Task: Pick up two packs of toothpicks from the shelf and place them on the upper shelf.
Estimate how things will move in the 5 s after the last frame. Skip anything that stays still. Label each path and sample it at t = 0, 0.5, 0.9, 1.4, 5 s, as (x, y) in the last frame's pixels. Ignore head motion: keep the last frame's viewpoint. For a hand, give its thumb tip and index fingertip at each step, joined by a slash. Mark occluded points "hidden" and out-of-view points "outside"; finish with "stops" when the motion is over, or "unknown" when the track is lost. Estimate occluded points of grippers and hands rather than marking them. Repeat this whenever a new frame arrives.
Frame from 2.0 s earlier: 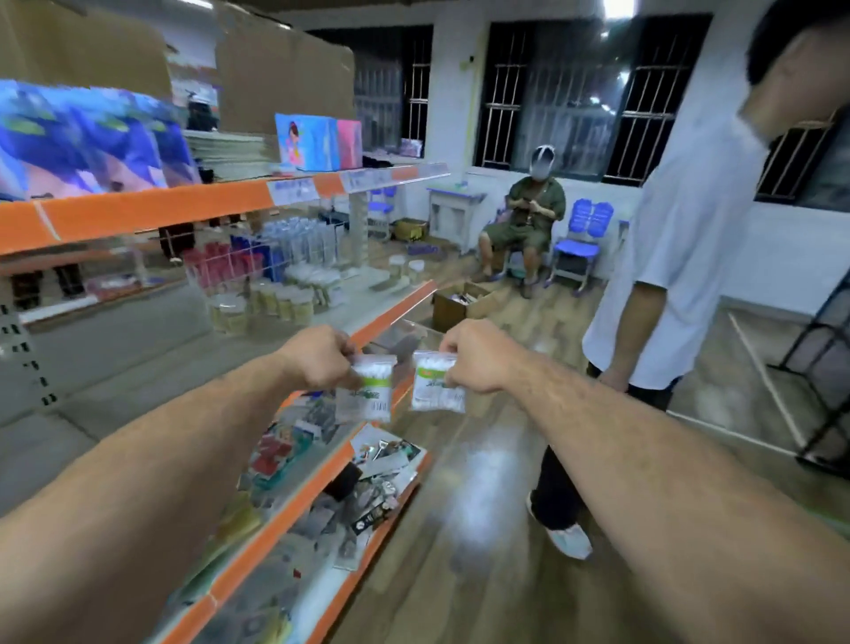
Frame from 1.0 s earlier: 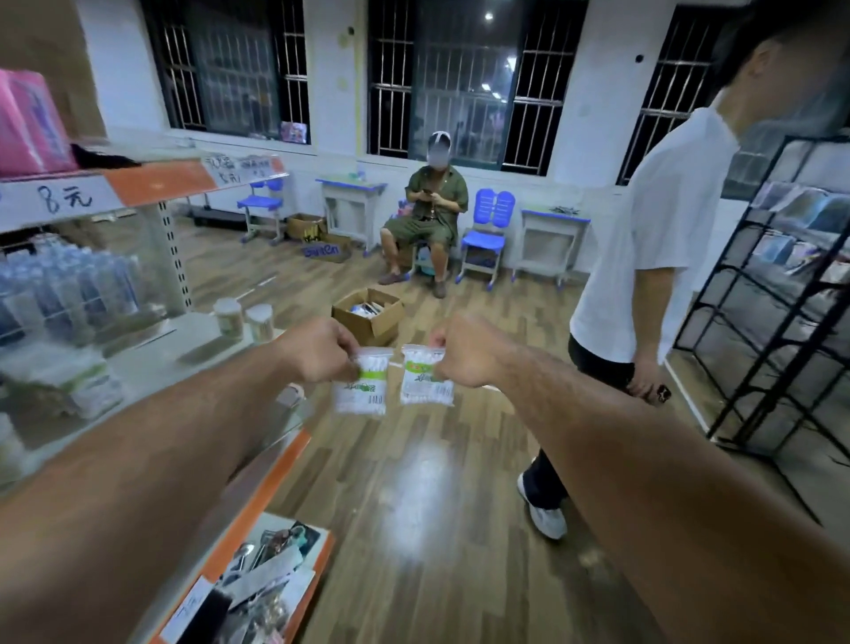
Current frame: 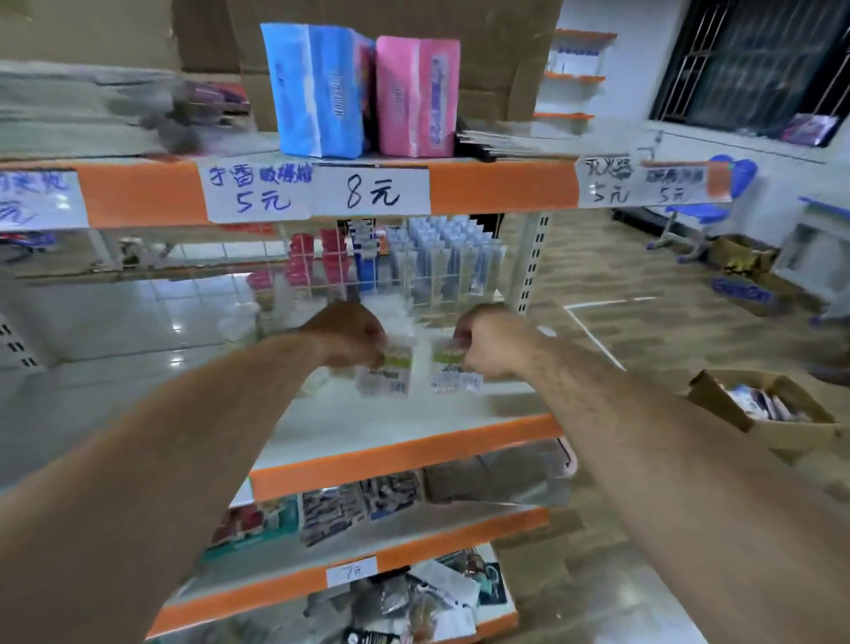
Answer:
toothpick pack with green and white label: (456, 368) (455, 348) (461, 339) (464, 337) (431, 305)
left hand: (381, 357)/(385, 347) (366, 361)/(371, 351) (381, 355)/(382, 349) (387, 350)/(389, 339) (363, 329)/(354, 310)
right hand: (465, 353)/(460, 352) (474, 332)/(474, 331) (480, 323)/(477, 327) (481, 321)/(474, 324) (443, 281)/(439, 274)

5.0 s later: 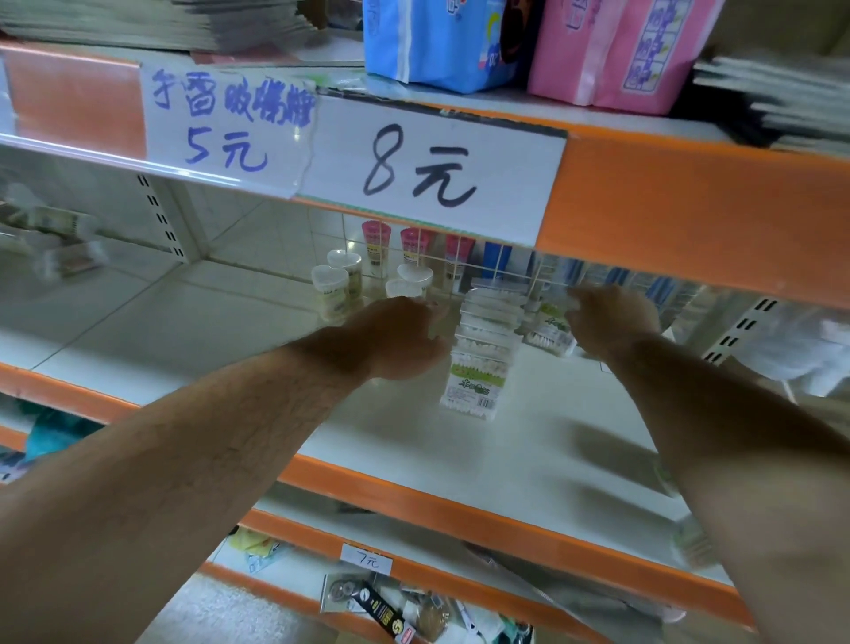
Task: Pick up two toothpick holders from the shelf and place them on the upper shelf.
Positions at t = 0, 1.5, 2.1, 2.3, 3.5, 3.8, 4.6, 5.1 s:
clear round toothpick holder: (693, 542) (693, 542) (697, 532) (681, 506) (423, 446) (305, 455) (221, 340) (260, 315)
clear round toothpick holder: (667, 475) hidden hidden (775, 514) (551, 423) (449, 410) (317, 353) (320, 343)
left hand: (442, 336)/(446, 305) (704, 528)/(812, 538) (673, 509)/(741, 533) (686, 520)/(689, 504) (444, 406)/(453, 393) (333, 416)/(337, 379) (266, 331)/(276, 302) (309, 311)/(301, 299)
right hand: (578, 305)/(578, 292) outside outside/(838, 518) (828, 523)/(796, 497) (550, 421)/(531, 386) (433, 431)/(442, 372) (284, 353)/(307, 307) (288, 343)/(312, 302)

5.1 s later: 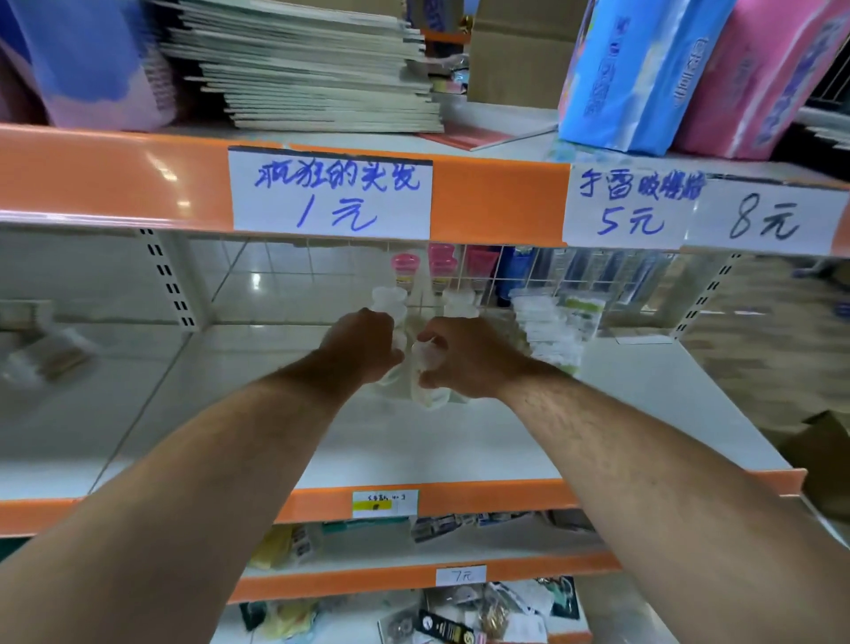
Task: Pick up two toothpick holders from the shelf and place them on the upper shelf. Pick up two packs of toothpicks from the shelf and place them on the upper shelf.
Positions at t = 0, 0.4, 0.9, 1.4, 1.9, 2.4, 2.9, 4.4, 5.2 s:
clear round toothpick holder: (429, 376) (437, 374) (423, 377) (395, 387) (386, 382) (387, 380) (381, 384) hidden hidden
left hand: (404, 349)/(388, 339) (403, 341)/(386, 337) (389, 333)/(374, 332) (336, 348)/(331, 301) (324, 355)/(315, 310) (326, 357)/(319, 312) (349, 359)/(337, 310) outside outside
right hand: (416, 382)/(419, 339) (424, 380)/(428, 338) (411, 383)/(411, 342) (384, 381)/(391, 349) (375, 372)/(390, 354) (384, 373)/(395, 357) (375, 365)/(398, 341) outside outside

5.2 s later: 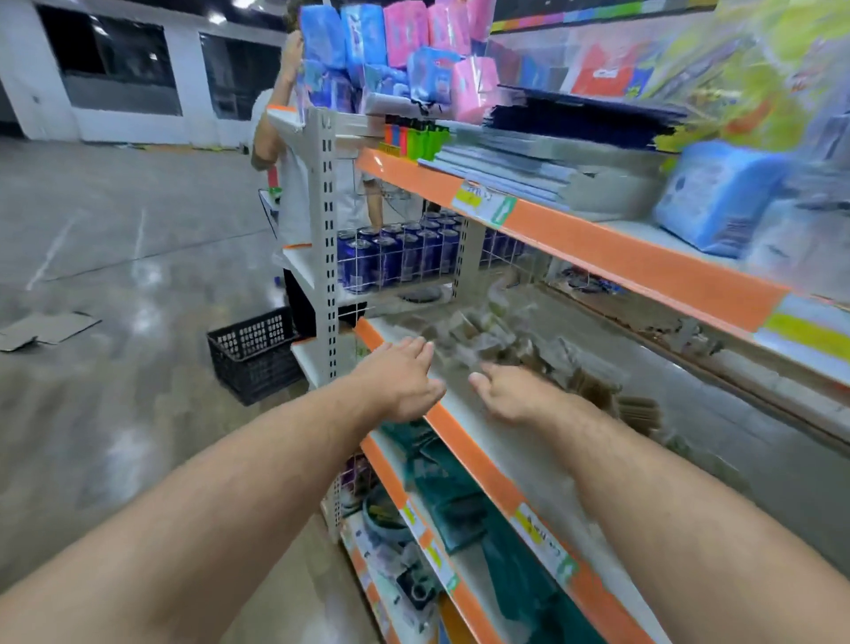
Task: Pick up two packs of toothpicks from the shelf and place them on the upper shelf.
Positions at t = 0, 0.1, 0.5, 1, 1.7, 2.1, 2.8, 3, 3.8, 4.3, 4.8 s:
toothpick pack with green and white label: hidden hidden hidden hidden (488, 338) (484, 338) (490, 335) (498, 344) (632, 460) outside hidden
toothpick pack with green and white label: hidden hidden hidden (485, 313) (506, 317) (513, 325) (527, 341) (532, 342) (694, 507) hidden hidden
left hand: (439, 376)/(429, 337) (446, 367)/(438, 331) (469, 343)/(467, 321) (467, 347)/(474, 339) (483, 356)/(485, 334) (472, 352)/(492, 324) (471, 333)/(514, 309) (483, 334)/(518, 322) (644, 426)/(686, 457) outside unknown
right hand: (472, 375)/(484, 383) (476, 366)/(484, 380) (481, 328)/(491, 329) (484, 330)/(486, 316) (530, 325)/(534, 316) (533, 328)/(543, 316) (552, 344)/(554, 347) (557, 354)/(554, 335) (755, 538)/(742, 512) unknown

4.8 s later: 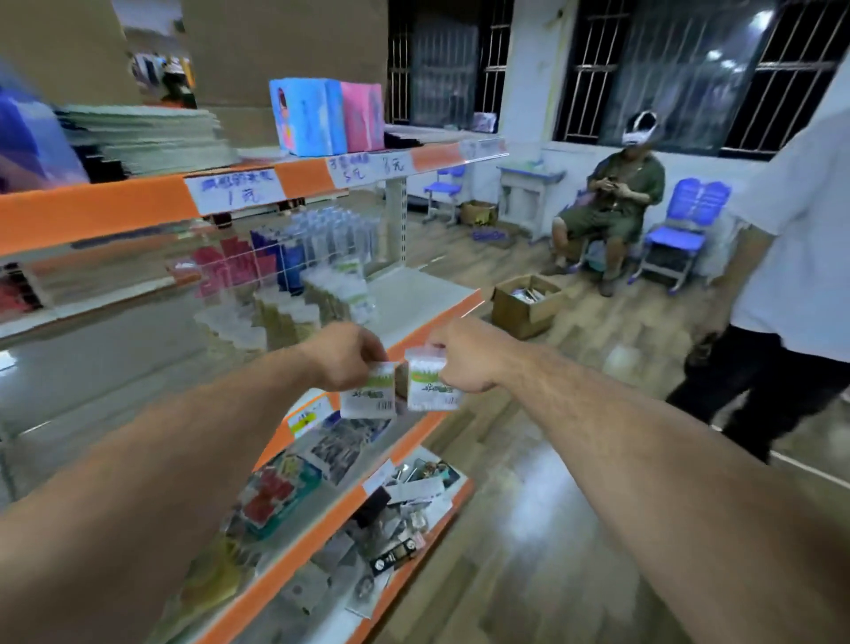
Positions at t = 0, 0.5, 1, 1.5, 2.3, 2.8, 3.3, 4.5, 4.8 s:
toothpick pack with green and white label: (368, 392) (429, 310) (398, 288) (361, 293) (346, 301) (353, 298) (378, 273) stops
toothpick pack with green and white label: (433, 380) (480, 284) (458, 252) (415, 260) (392, 254) (378, 250) (384, 249) hidden hidden
left hand: (369, 366)/(384, 362) (434, 294)/(440, 291) (395, 276)/(400, 273) (363, 276)/(361, 279) (338, 288)/(338, 285) (341, 291)/(345, 282) (370, 261)/(369, 257) unknown
right hand: (453, 364)/(443, 367) (494, 283)/(482, 282) (454, 254)/(439, 256) (409, 262)/(402, 264) unknown

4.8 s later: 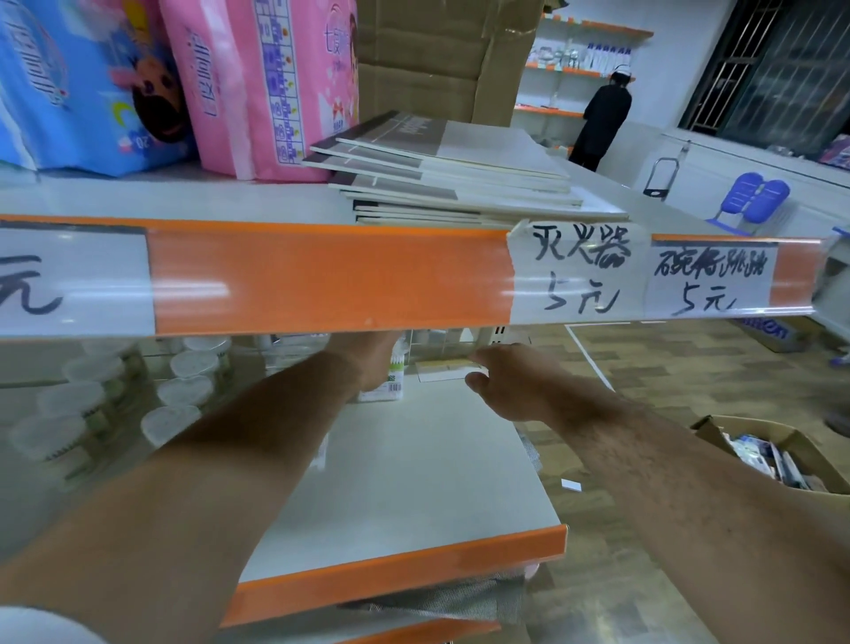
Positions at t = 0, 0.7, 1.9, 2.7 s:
left hand: (378, 354)/(391, 336) (277, 407)/(263, 372) unknown
right hand: (469, 368)/(476, 362) (305, 381)/(313, 354) unknown

